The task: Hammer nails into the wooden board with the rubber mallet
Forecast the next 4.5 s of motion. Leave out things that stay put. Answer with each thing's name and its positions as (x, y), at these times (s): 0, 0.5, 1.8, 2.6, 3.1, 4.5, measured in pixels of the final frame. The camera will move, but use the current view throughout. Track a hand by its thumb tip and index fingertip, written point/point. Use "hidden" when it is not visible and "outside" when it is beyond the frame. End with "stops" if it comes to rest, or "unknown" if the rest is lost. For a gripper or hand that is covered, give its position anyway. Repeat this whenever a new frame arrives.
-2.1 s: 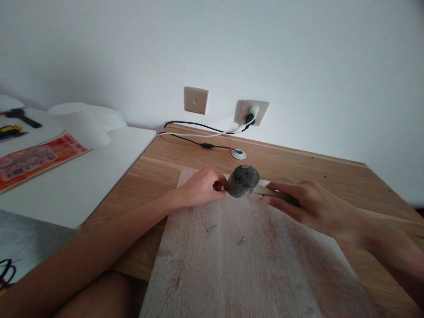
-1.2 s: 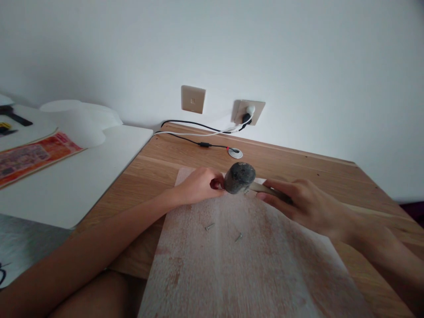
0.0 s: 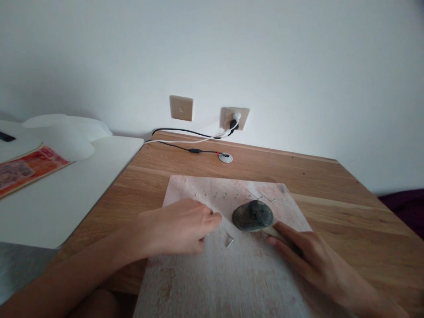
rubber mallet with wooden handle: (258, 220) (258, 218) (257, 221) (257, 219) (256, 217) (251, 210)
small metal nail: (201, 199) (202, 178) (205, 190) (204, 191) hidden hidden
left hand: (197, 234)/(204, 236) (201, 180)/(201, 181) (202, 192)/(207, 189) (204, 195)/(202, 196) (207, 194)/(205, 197) (207, 194)/(203, 193)
right hand: (273, 241)/(266, 235) (273, 240)/(268, 237) (261, 236)/(267, 244) (261, 235)/(270, 245) (260, 235)/(270, 239) (260, 235)/(265, 226)

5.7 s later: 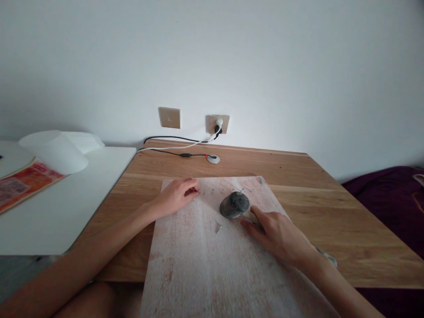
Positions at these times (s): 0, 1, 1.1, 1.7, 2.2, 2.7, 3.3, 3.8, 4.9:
rubber mallet with wooden handle: (239, 208) (241, 210) (241, 210) (240, 208) (221, 185) (210, 187) stops
left hand: (195, 193)/(195, 195) (195, 194)/(201, 187) (195, 195)/(202, 187) (196, 194)/(201, 186) (196, 194)/(202, 185) (195, 195)/(204, 181) (194, 194)/(202, 169) stops
right hand: (244, 222)/(251, 225) (248, 227)/(243, 215) (250, 225)/(243, 216) (250, 223)/(254, 233) (229, 199)/(232, 207) (219, 200)/(219, 205) (219, 199)/(218, 202) (216, 197)/(217, 204) (215, 200)/(218, 208)

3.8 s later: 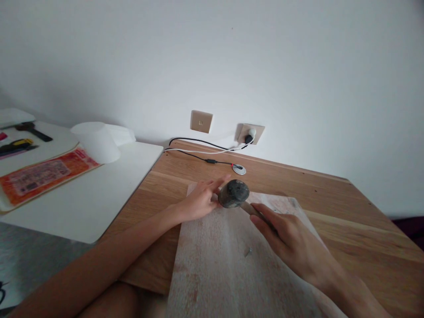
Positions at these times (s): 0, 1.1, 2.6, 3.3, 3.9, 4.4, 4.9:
rubber mallet with wooden handle: (240, 199) (239, 201) (237, 203) (260, 208) (276, 232) stops
left hand: (220, 202)/(232, 178) (217, 203)/(230, 176) (214, 203)/(230, 176) (223, 210)/(233, 192) (250, 243)/(235, 238) (254, 262)/(250, 266) (242, 228)/(243, 232)
right hand: (252, 215)/(247, 221) (250, 218)/(249, 226) (251, 221)/(243, 221) (273, 226)/(264, 226) (292, 255)/(281, 243) stops

